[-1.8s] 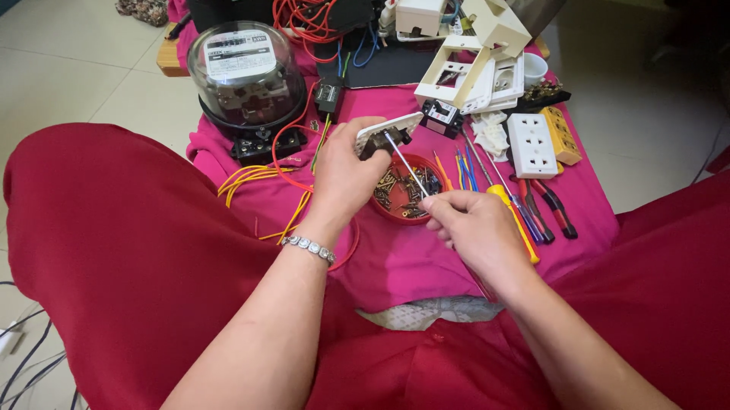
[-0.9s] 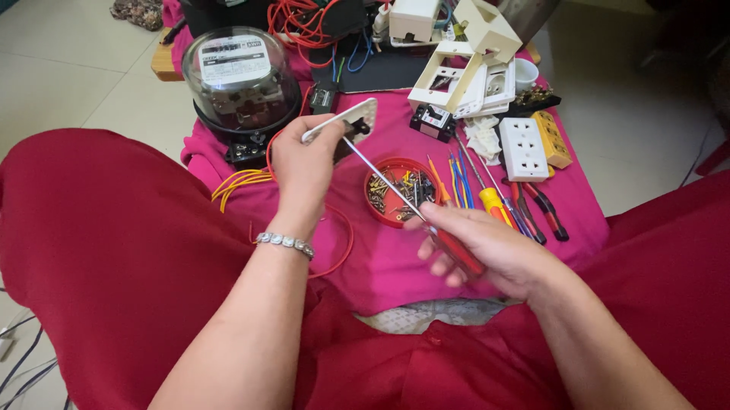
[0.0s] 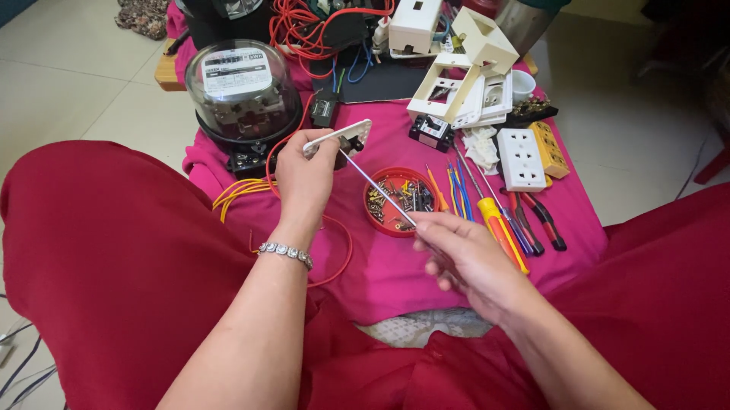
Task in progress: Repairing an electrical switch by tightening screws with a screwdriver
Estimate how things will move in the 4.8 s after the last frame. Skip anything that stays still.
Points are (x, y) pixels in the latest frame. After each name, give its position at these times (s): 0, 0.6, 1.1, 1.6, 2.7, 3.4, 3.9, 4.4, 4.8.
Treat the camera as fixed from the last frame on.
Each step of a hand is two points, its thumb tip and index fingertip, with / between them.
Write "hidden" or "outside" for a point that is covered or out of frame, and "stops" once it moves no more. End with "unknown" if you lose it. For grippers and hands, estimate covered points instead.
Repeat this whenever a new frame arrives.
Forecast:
white switch and socket plate: (339, 138) (335, 137) (338, 139) (346, 141) (353, 139) (369, 154) (344, 141) (335, 144) (333, 145)
long red-handled screwdriver: (408, 219) (413, 217) (414, 217) (410, 222) (420, 225) (446, 207) (462, 224) (432, 184) (420, 188)
left hand: (337, 146)/(336, 135) (333, 145)/(331, 135) (333, 148)/(333, 139) (337, 152)/(341, 140) (354, 144)/(351, 133) (379, 163)/(369, 152) (336, 138)/(332, 137) (325, 135)/(322, 142) (327, 137)/(324, 143)
right hand: (421, 226)/(409, 215) (413, 235)/(414, 213) (417, 233)/(415, 212) (420, 218)/(406, 233) (425, 227)/(416, 228) (448, 213)/(443, 217) (460, 235)/(459, 222) (419, 200)/(418, 196) (406, 205)/(413, 204)

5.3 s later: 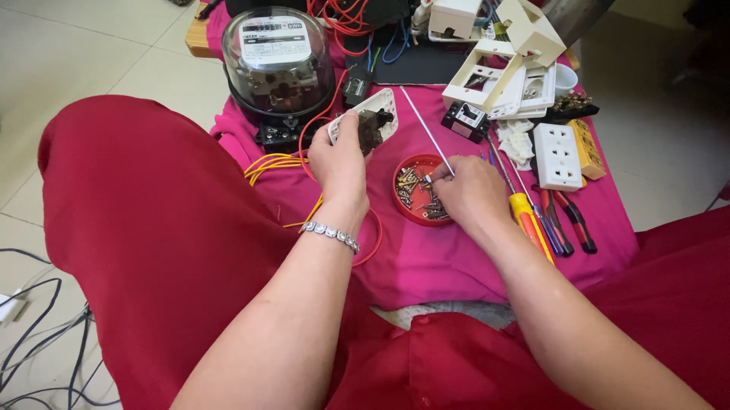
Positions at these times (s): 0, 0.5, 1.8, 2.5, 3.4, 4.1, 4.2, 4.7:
right hand: (445, 184)/(434, 183) (440, 185)/(434, 181) (439, 174)/(437, 175) (440, 173)/(442, 178) (445, 170)/(445, 177) (423, 191)/(429, 187) (422, 192)/(429, 190) (439, 183)/(441, 186)

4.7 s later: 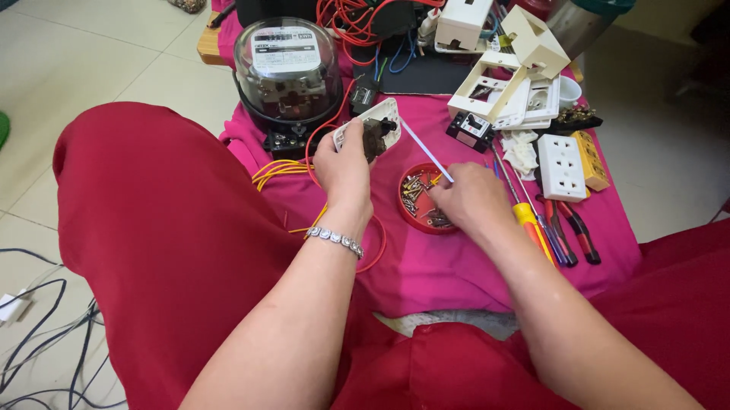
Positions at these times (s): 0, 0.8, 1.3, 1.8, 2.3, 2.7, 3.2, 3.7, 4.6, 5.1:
long red-handled screwdriver: (452, 181) (446, 182) (460, 169) (455, 175) (454, 178) (464, 173) (449, 199) (454, 196) (468, 184) (465, 187)
right hand: (441, 190)/(443, 193) (435, 194)/(435, 198) (452, 179)/(444, 179) (446, 185)/(438, 184) (447, 185)/(435, 186) (452, 181)/(450, 178) (431, 216)/(437, 212) (433, 215)/(445, 206) (448, 205)/(455, 196) (444, 202)/(454, 199)

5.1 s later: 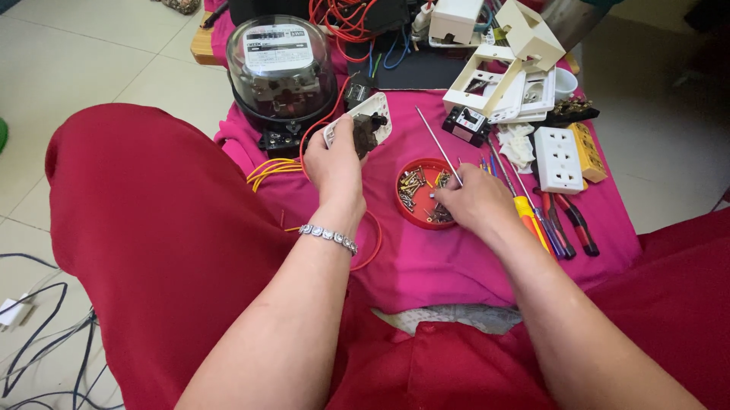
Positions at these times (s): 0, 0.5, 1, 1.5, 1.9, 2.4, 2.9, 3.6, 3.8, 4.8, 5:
white switch and socket plate: (359, 124) (369, 119) (391, 120) (388, 113) (393, 113) (385, 111) stops
long red-handled screwdriver: (461, 183) (465, 176) (469, 200) (464, 201) (462, 202) (458, 204) (453, 208) (452, 211) (448, 210) (448, 209) (442, 213)
dark translucent socket back cover: (363, 136) (367, 134) (385, 126) (387, 129) (391, 131) (383, 128) stops
left hand: (354, 115)/(349, 123) (351, 110)/(350, 119) (358, 101)/(366, 117) (391, 130)/(372, 101) (395, 138)/(381, 102) (394, 140)/(382, 110) (388, 134)/(377, 105) (391, 142)/(382, 108) stops
right hand: (440, 198)/(450, 195) (454, 189)/(455, 181) (467, 223)/(462, 185) (470, 220)/(463, 193) (462, 216)/(454, 192) (462, 212)/(451, 191) (470, 197)/(438, 192) (450, 223)/(436, 194) (453, 211)/(440, 194) (440, 233)/(445, 203) (444, 231)/(434, 215)

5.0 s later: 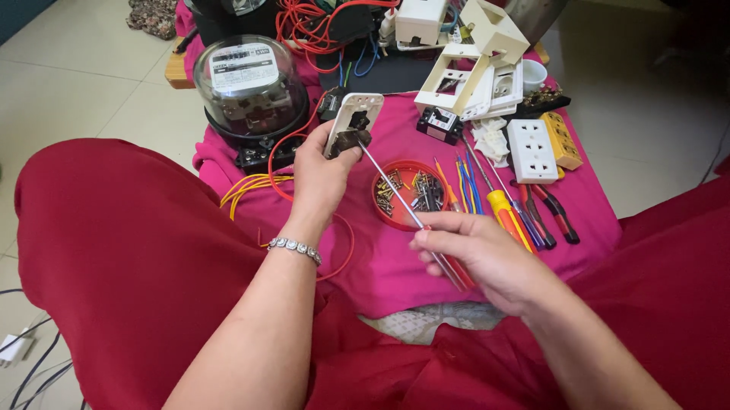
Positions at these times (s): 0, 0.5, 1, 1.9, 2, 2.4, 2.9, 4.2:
white switch and socket plate: (354, 124) (349, 123) (348, 122) (346, 126) (347, 125) (346, 125) (337, 133) (374, 141)
long red-handled screwdriver: (416, 219) (429, 210) (425, 208) (431, 209) (433, 212) (435, 207) (469, 208) (483, 220)
dark translucent socket back cover: (350, 141) (347, 138) (346, 139) (345, 142) (346, 143) (343, 142) (343, 138) (377, 149)
left hand: (361, 152)/(349, 120) (357, 148)/(344, 118) (355, 150)/(343, 123) (356, 152)/(343, 128) (359, 150)/(345, 128) (358, 151)/(343, 127) (336, 117)/(336, 126) (362, 134)/(380, 135)
right hand: (419, 236)/(410, 221) (426, 229)/(425, 203) (424, 213)/(423, 201) (437, 211)/(423, 206) (435, 228)/(429, 211) (443, 226)/(432, 208) (478, 228)/(466, 212) (492, 229)/(478, 224)

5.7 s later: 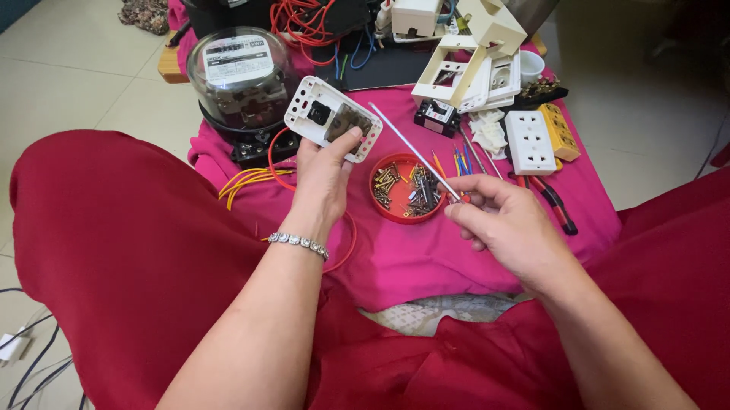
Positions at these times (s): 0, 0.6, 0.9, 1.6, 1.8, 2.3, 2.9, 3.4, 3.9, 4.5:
white switch and socket plate: (333, 118) (339, 128) (347, 126) (381, 134) (377, 140) (371, 143) (363, 137) (362, 138) (367, 140) (384, 145)
long red-handled screwdriver: (449, 190) (479, 200) (464, 204) (462, 201) stops
dark translucent socket back cover: (348, 125) (348, 130) (354, 129) (392, 143) (396, 134) (488, 109) (520, 125) (589, 153) (573, 187) (567, 182)
left hand: (365, 129)/(338, 115) (298, 110)/(328, 119) (300, 103)/(333, 112) (338, 100)/(366, 118) (332, 107)/(364, 123) (390, 135)/(374, 136) (375, 138)/(369, 131) (374, 138)/(369, 131) (380, 142)/(375, 138) (406, 143)/(389, 145)
right hand: (452, 215)/(449, 188) (478, 211)/(476, 194) (467, 215)/(472, 194) (388, 166)/(417, 134) (389, 154)/(418, 135) (504, 97)/(490, 116) (549, 100)/(529, 134) (621, 132)/(615, 156) (592, 178)/(594, 203) (406, 171)/(412, 153)

